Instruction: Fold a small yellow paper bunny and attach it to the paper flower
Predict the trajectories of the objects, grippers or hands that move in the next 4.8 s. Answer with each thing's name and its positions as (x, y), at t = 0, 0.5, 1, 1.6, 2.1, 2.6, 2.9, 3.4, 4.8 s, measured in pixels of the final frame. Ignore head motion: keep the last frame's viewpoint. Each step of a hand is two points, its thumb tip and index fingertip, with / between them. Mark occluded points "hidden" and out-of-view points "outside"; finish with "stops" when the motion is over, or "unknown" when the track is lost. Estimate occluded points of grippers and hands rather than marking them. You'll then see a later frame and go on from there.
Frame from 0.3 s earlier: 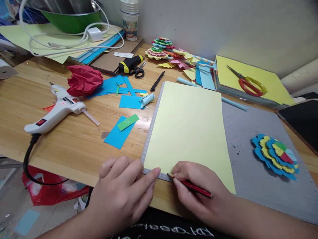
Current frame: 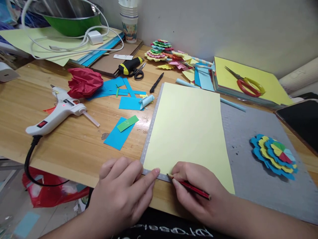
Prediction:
pale yellow paper sheet: (189, 133) (189, 133) (189, 133) (190, 128) (258, 92) outside outside (220, 117) (251, 120)
red pencil: (191, 187) (250, 138) (250, 123) (236, 114) outside outside (271, 128) (293, 122) (244, 124)
left hand: (151, 178)/(160, 171) (144, 177)/(159, 168) (148, 174)/(149, 177) (156, 167)/(148, 178) (197, 165)/(174, 158) (221, 63)/(211, 83) (243, 34)/(214, 36) (204, 84)/(188, 92) unknown
right hand: (177, 182)/(178, 193) (231, 133)/(217, 131) (237, 124)/(244, 116) (220, 119)/(224, 113) (303, 109)/(311, 108) (291, 134)/(274, 126) (259, 143)/(244, 141) (249, 131)/(236, 125) (307, 152)/outside

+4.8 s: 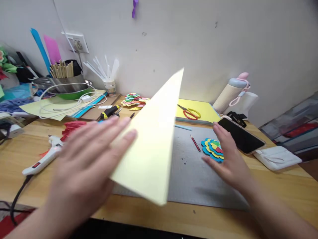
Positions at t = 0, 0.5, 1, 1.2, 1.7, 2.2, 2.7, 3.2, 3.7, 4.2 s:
pale yellow paper sheet: (152, 143) (158, 152) (160, 143) (157, 142) stops
left hand: (128, 159)/(144, 142) (140, 178)/(152, 172) (150, 149)/(149, 144) (171, 169)/(179, 162) (176, 176)/(186, 169) (176, 178)/(188, 168) (176, 175)/(184, 170) (173, 175)/(185, 171) (174, 175)/(186, 171) (175, 178)/(186, 171)
right hand: (203, 154)/(211, 130) (195, 182)/(176, 173) (182, 151)/(184, 156) (182, 155)/(185, 157) (184, 155)/(187, 157) (186, 149)/(187, 151) (190, 153)/(178, 150) (190, 154)/(177, 150) (189, 153)/(178, 150) (192, 156)/(180, 155)

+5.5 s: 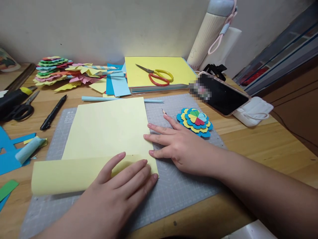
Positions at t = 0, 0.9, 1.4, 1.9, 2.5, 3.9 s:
pale yellow paper sheet: (109, 137) (109, 141) (111, 146) (107, 150) (105, 153) (113, 148)
left hand: (146, 202)/(159, 180) (148, 213)/(149, 198) (74, 233)/(89, 209) (33, 224)/(35, 231) (70, 230)/(90, 213) (110, 217)/(115, 208)
right hand: (162, 152)/(149, 157) (159, 160)/(151, 155) (165, 158)/(152, 157) (165, 157)/(150, 162) (145, 181)/(133, 180) (187, 177)/(173, 170)

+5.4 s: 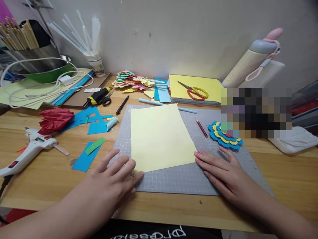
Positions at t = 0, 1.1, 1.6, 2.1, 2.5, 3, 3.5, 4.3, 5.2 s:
pale yellow paper sheet: (160, 136) (162, 131) (175, 139) (167, 78) (145, 129) (163, 146) (162, 134) stops
left hand: (136, 186)/(145, 177) (172, 167)/(165, 144) (181, 170)/(174, 170) (114, 112)/(115, 107) (162, 164)/(162, 156) (120, 172)/(141, 167) (136, 160)/(128, 169) (166, 180)/(169, 163) (162, 179)/(166, 161)
right hand: (209, 173)/(193, 161) (201, 163)/(197, 143) (211, 173)/(201, 170) unknown

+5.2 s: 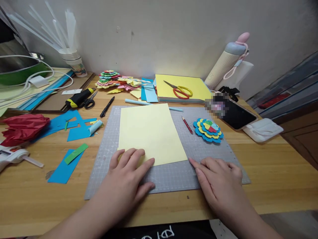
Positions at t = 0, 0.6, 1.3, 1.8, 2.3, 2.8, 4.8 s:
pale yellow paper sheet: (149, 133) (152, 134) (149, 135) (148, 134) (149, 134) (149, 136) (150, 157)
left hand: (151, 181)/(154, 162) (127, 152)/(151, 162) (137, 158)/(147, 165) (141, 177)/(157, 169) (133, 175)/(148, 169) (84, 182)/(119, 175) (85, 176)/(107, 173)
right hand: (201, 169)/(190, 161) (147, 185)/(145, 169) (110, 221)/(104, 199) (172, 178)/(161, 170) (180, 170)/(171, 168) (200, 164)/(188, 162) (161, 109)/(162, 109)

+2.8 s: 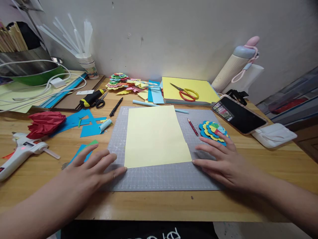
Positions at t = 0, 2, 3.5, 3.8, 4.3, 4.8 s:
pale yellow paper sheet: (156, 135) (156, 155) (174, 163) (173, 163) (173, 166) (175, 164)
left hand: (95, 174)/(126, 170) (97, 168)/(117, 167) (143, 137)/(143, 134) (141, 137)/(146, 127) stops
right hand: (206, 166)/(193, 163) (167, 110)/(169, 110) (204, 132)/(207, 140) (205, 131)/(211, 141) (205, 134)/(206, 141) (206, 134)/(212, 145)

